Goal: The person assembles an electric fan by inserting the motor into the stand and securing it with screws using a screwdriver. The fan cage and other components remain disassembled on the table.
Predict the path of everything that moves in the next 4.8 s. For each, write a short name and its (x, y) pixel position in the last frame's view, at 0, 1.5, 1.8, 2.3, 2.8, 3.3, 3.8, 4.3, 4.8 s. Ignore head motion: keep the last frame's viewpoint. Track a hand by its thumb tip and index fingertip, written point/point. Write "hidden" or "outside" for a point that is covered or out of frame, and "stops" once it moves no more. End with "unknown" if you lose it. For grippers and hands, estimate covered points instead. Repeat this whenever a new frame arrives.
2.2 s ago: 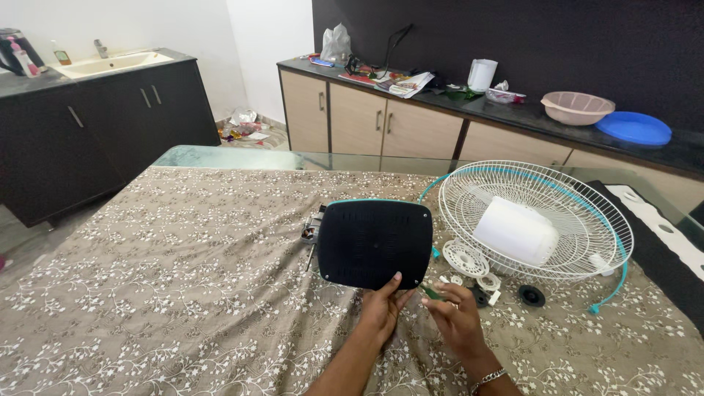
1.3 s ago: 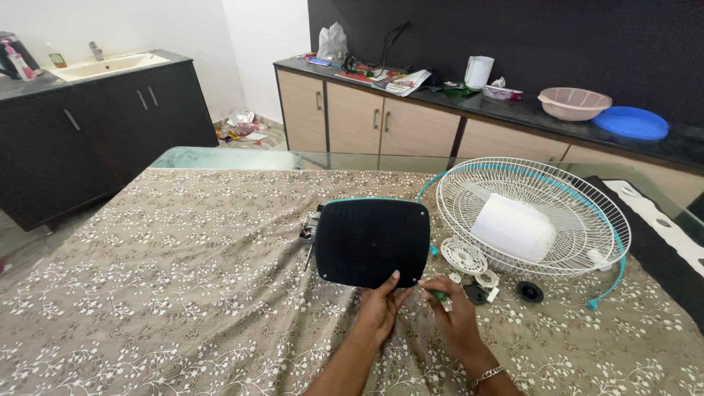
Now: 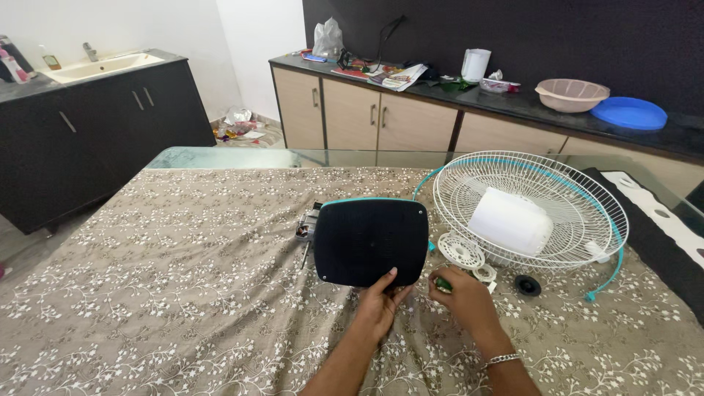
teal fan stand with black base and motor: (371, 242) (392, 232) (375, 238) (378, 222) (378, 225) (385, 230) stops
green-handled screwdriver: (441, 284) (445, 268) (441, 265) (414, 250) (386, 292) (385, 297) stops
left hand: (395, 270)/(396, 267) (335, 247)/(362, 246) (336, 250)/(337, 245) (335, 247)/(351, 243) (336, 255)/(345, 245) (346, 256)/(352, 248) stops
right hand: (428, 290)/(433, 281) (427, 266)/(428, 269) (428, 264)/(424, 270) (402, 262)/(402, 250) (373, 297)/(374, 288) (370, 302)/(376, 291) stops

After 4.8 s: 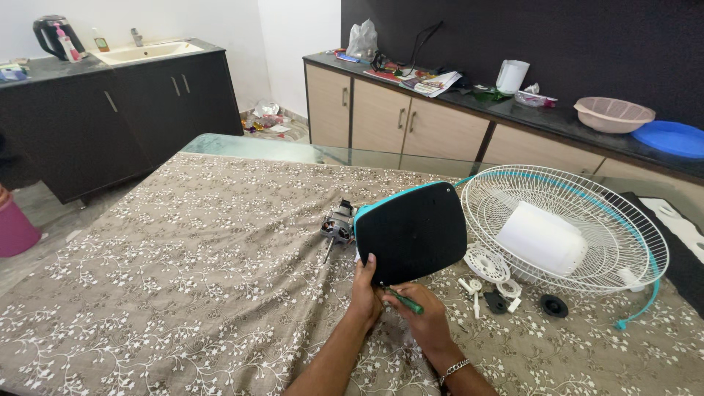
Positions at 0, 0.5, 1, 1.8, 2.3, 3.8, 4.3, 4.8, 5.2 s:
green-handled screwdriver: (404, 300) (394, 294) (384, 293) (386, 303) (381, 294) (378, 293) (379, 293) (381, 297) (376, 293)
right hand: (386, 300)/(397, 295) (381, 301)/(399, 291) (384, 307)/(385, 296) (379, 306)/(387, 295) (374, 311)/(383, 301) (385, 309)/(376, 298) (385, 311)/(374, 296) (373, 322)/(370, 303) (375, 323)/(364, 313)

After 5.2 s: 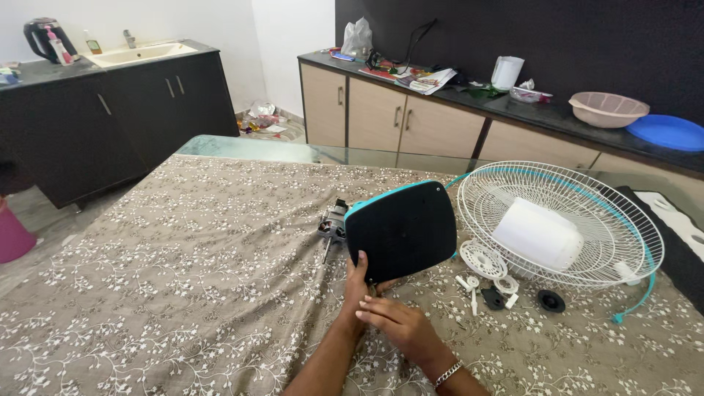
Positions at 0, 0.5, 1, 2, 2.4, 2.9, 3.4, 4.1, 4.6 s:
green-handled screwdriver: (374, 293) (376, 294) (380, 290) (386, 290) (384, 289) (378, 292) (376, 292) (378, 296) (382, 306)
right hand: (373, 322)/(363, 312) (385, 312)/(374, 301) (390, 306)/(380, 293) (391, 300)/(389, 284) (390, 302)/(388, 283) (383, 310)/(375, 297) (382, 310)/(375, 293) (375, 313)/(369, 297) (377, 324)/(364, 307)

